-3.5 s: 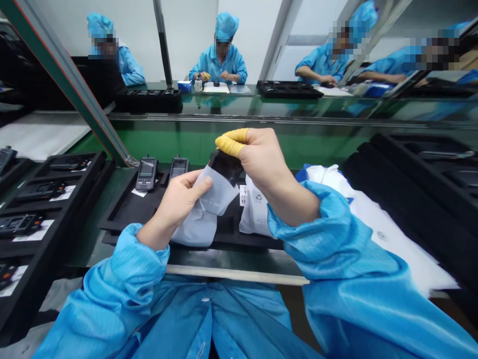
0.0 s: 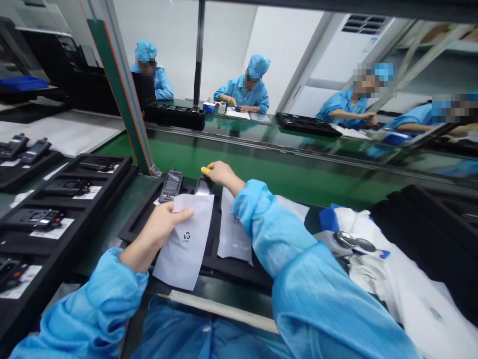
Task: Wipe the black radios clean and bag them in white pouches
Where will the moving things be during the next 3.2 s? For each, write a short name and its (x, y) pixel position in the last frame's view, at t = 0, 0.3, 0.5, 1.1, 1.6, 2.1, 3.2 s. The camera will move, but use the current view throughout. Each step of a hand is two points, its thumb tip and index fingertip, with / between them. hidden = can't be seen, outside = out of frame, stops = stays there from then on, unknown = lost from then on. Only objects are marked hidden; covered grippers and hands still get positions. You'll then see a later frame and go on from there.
black radio: (204, 185) (207, 188) (225, 167) (240, 174) (250, 181) (245, 188) (244, 192)
white pouch: (184, 240) (192, 235) (197, 236) (205, 241) (209, 237) (212, 239) (220, 236)
left hand: (198, 210)/(192, 210) (196, 212)/(190, 211) (202, 211)/(194, 211) (220, 223)/(210, 221) (220, 222)/(210, 217) (220, 215)/(213, 224) (233, 213)/(230, 210)
right hand: (203, 173)/(205, 174) (210, 170)/(211, 170) (237, 143)/(234, 144) (268, 136)/(261, 139) (274, 143)/(269, 148) (252, 156)/(250, 160) (244, 168)/(242, 170)

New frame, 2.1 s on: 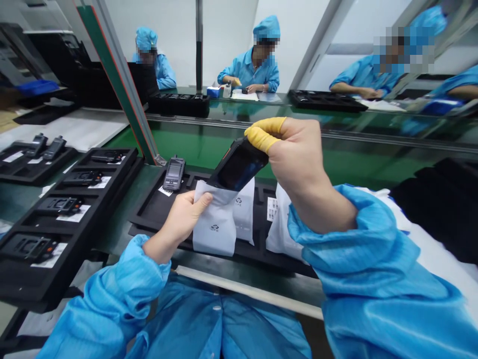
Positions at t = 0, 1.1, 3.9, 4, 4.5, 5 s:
white pouch: (214, 219) (220, 216) (208, 203) stops
white pouch: hidden hidden (246, 188) (223, 202) (148, 212) (149, 213)
left hand: (215, 193)/(212, 204) (225, 189)/(227, 190) (230, 168)/(236, 180) (203, 170)/(211, 180) (150, 184)/(154, 192) (157, 189)/(154, 191)
right hand: (245, 131)/(243, 136) (236, 144)/(235, 147) (235, 179)/(234, 177) (220, 181)/(220, 180) (178, 155)/(180, 157) (181, 146)/(182, 148)

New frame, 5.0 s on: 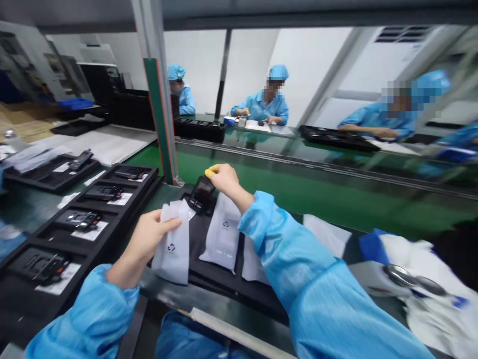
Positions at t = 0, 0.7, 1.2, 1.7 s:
black radio: (202, 193) (262, 176) (283, 186) (265, 195)
white pouch: (173, 242) (218, 246) (226, 252) hidden
left hand: (185, 218)/(178, 217) (238, 222)/(223, 216) (245, 224)/(227, 221) unknown
right hand: (207, 172)/(206, 174) (296, 131)/(286, 134) (306, 144)/(295, 146) (283, 151)/(275, 154)

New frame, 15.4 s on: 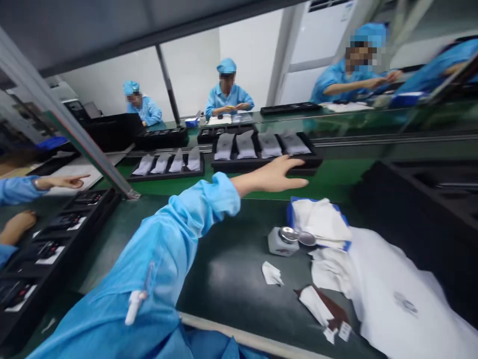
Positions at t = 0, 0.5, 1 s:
left hand: (305, 183)/(303, 165) (170, 175)/(168, 171) (173, 175)/(173, 173)

